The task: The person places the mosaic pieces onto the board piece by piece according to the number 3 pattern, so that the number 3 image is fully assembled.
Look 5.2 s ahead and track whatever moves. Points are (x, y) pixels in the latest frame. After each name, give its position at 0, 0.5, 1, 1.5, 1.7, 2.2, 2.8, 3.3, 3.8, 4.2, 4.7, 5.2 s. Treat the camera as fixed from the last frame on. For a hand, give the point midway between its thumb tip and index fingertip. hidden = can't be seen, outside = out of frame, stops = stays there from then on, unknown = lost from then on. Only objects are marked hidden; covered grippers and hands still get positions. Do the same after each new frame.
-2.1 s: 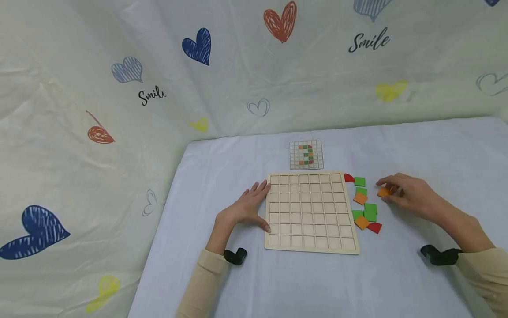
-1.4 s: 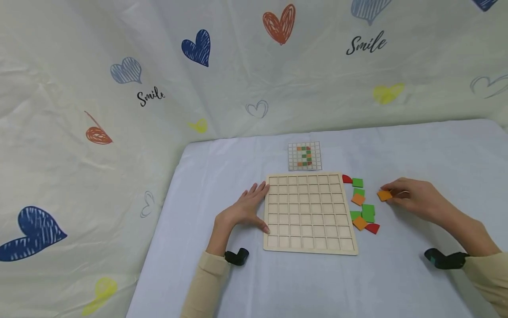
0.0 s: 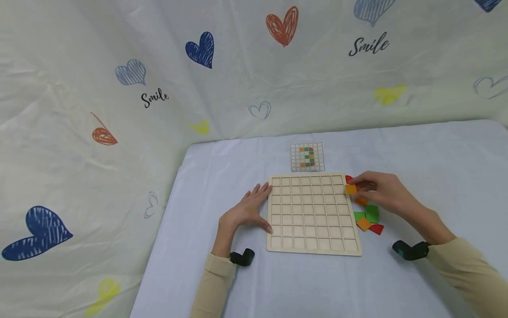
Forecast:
orange square tile: (351, 189) (338, 188) (322, 188) (308, 188) (304, 187) (297, 188) stops
right hand: (360, 191) (346, 189) (330, 189) (316, 189) (311, 188) (303, 189) (303, 191) (309, 189) (328, 186) (354, 185) (367, 184) (368, 184)

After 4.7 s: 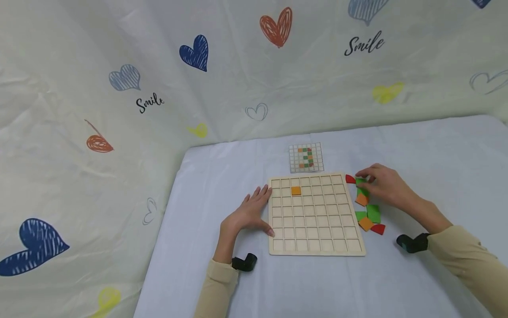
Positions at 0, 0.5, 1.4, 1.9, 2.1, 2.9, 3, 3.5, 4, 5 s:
green square tile: (360, 182) (361, 183) (359, 184) (348, 184) (342, 184) (325, 186) (322, 186) (311, 188) (305, 189) (306, 190)
right hand: (365, 183) (366, 183) (368, 182) (357, 184) (352, 184) (333, 188) (331, 188) (321, 189) (315, 190) (313, 192)

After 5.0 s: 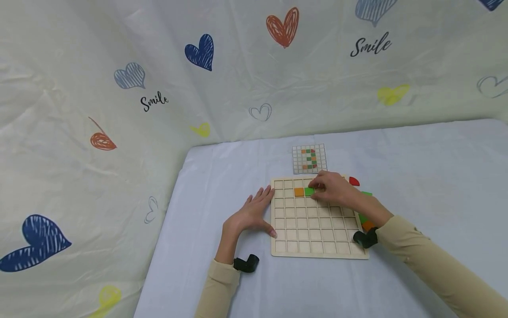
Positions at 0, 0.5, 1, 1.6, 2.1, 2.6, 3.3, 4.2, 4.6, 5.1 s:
red quarter-circle tile: (354, 181) (354, 181) (354, 181) (355, 182) (351, 182) (338, 184) (323, 189) stops
right hand: (317, 194) (325, 190) (354, 184) (361, 183) (357, 183) (344, 185) (329, 190) (325, 189) (328, 189) (330, 190)

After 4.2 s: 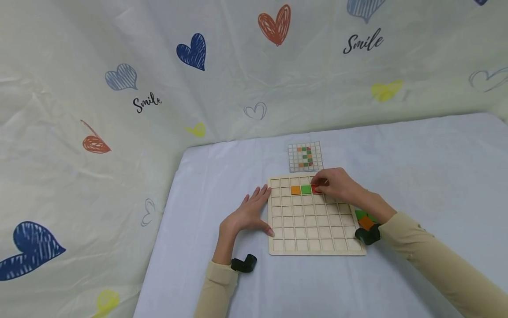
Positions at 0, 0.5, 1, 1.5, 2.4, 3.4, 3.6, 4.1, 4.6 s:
green square tile: hidden hidden hidden hidden (362, 191) (359, 189) (356, 188) (346, 191) (336, 193)
right hand: (321, 187) (324, 187) (326, 188) (342, 189) (370, 193) (367, 190) (365, 189) (356, 192) (345, 196)

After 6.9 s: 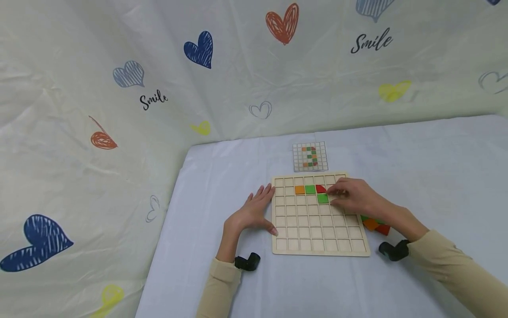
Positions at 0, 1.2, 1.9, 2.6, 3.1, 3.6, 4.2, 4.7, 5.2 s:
green square tile: (379, 212) (379, 212) (379, 214) (373, 212) (361, 210) (352, 207) (336, 205) (323, 206) (315, 208)
right hand: (337, 200) (374, 216) (383, 219) (380, 213) (370, 210) (360, 210) (344, 208) (331, 209) (323, 211)

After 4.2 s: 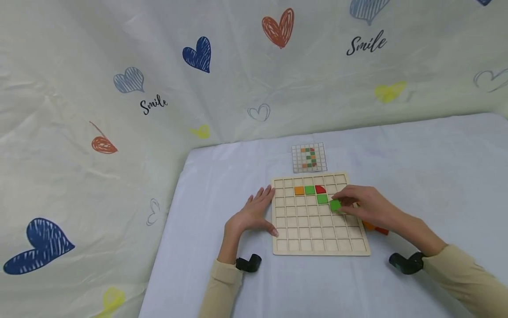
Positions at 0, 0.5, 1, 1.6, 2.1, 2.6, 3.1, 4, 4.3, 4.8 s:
green square tile: (335, 205) (323, 206) (315, 208) stops
orange square tile: (363, 202) (363, 202) (363, 202) (363, 202) (363, 202) (363, 202) (364, 202) (362, 201) (358, 201) (348, 204)
right hand: (343, 208) (330, 209) (322, 211) (321, 212) (338, 207) (360, 204) (369, 205) (368, 202) (365, 202) (355, 205)

